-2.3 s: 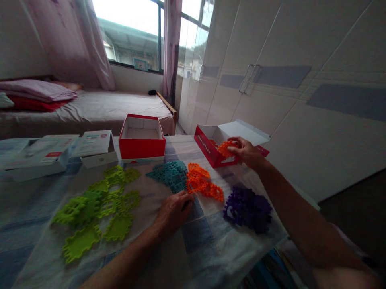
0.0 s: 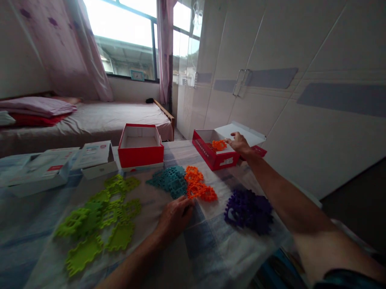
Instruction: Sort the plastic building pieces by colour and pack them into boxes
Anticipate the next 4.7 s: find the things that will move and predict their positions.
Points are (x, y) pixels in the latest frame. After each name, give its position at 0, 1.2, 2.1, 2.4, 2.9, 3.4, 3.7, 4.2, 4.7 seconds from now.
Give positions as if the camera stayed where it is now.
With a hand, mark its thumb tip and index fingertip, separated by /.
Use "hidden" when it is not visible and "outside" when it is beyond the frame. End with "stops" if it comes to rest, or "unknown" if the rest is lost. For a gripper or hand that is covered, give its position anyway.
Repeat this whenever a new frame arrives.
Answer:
orange plastic building pieces: (207, 193) (211, 191) (194, 193) (202, 190) (206, 190) (222, 129) hidden hidden hidden
orange plastic building pieces: (194, 174) (194, 174) (194, 174) (194, 174) (194, 174) (194, 174) (194, 174) (202, 176) (199, 173)
right hand: (225, 139)/(229, 136) (217, 197)/(213, 187) (196, 203)/(188, 187) (209, 196)/(202, 183) (209, 196)/(206, 185) (220, 137)/(226, 125) (195, 176)/(192, 165) (205, 176)/(204, 179) (198, 175)/(199, 177)

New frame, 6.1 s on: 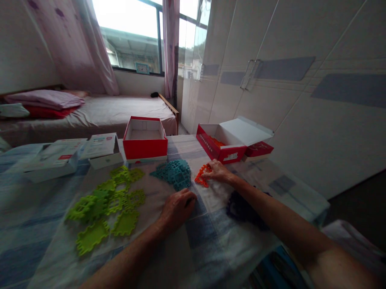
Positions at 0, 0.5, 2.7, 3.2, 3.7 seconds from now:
right hand: (203, 175)/(208, 171) (202, 182)/(201, 181) unknown

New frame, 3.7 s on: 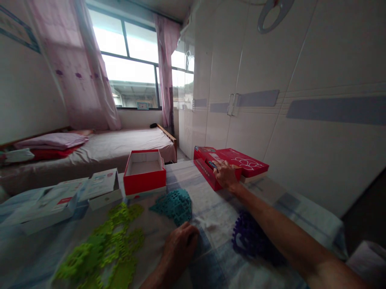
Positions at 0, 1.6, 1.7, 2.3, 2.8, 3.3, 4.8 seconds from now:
open red shoebox with white interior: (145, 173) (145, 173) (145, 173) (142, 173) (146, 159) (293, 176) (300, 212)

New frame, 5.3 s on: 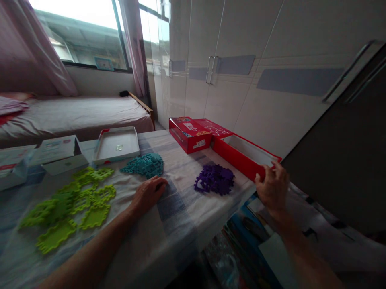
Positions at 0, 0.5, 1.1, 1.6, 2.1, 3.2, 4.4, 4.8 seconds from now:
purple plastic building pieces: (223, 177) (218, 175) (215, 172) (216, 174) (223, 176) hidden hidden hidden
purple plastic building pieces: hidden hidden hidden hidden hidden (226, 170) (234, 151) hidden
right hand: (255, 174)/(257, 165) (216, 186)/(217, 167) (214, 172)/(214, 169) (211, 177)/(212, 169) (221, 177)/(222, 169) (224, 172)/(224, 165) (238, 150)/(235, 149) (236, 142)/(238, 135)

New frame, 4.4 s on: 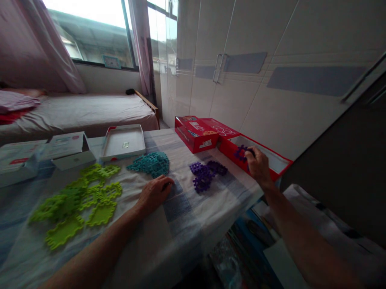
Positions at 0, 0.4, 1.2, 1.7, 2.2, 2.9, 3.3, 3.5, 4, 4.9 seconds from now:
purple plastic building pieces: (202, 183) (202, 183) (202, 183) (202, 183) (202, 183) (202, 183) (203, 180) (206, 179) (219, 176) (260, 144)
right hand: (247, 152)/(244, 150) (245, 143)/(247, 137) (216, 161)/(215, 160) (213, 166)/(213, 161) (214, 163)/(213, 163) (249, 139)/(250, 134) (201, 186)/(204, 171) (204, 183)/(209, 173) (218, 172)/(220, 170) (265, 143)/(262, 140)

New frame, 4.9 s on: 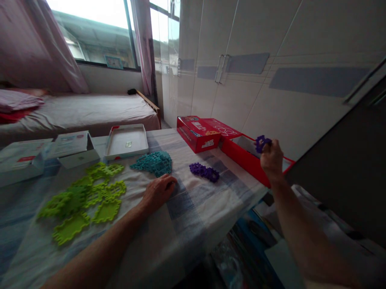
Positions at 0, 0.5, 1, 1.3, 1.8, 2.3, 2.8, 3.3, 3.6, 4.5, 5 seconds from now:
purple plastic building pieces: (211, 174) (211, 174) (218, 173) (215, 175) (225, 176) (244, 154) hidden hidden hidden hidden hidden
purple plastic building pieces: (200, 170) (200, 170) (200, 170) (200, 170) (200, 170) (200, 170) (204, 172) (200, 164) (192, 168) hidden hidden
right hand: (268, 143)/(265, 140) (212, 177)/(215, 165) (216, 178)/(219, 168) (214, 181)/(216, 170) (224, 181)/(225, 173) (243, 158)/(247, 149) (212, 177)/(211, 168) (201, 165)/(202, 158) (191, 174)/(191, 165) (245, 143)/(251, 135) (194, 173)/(196, 171)

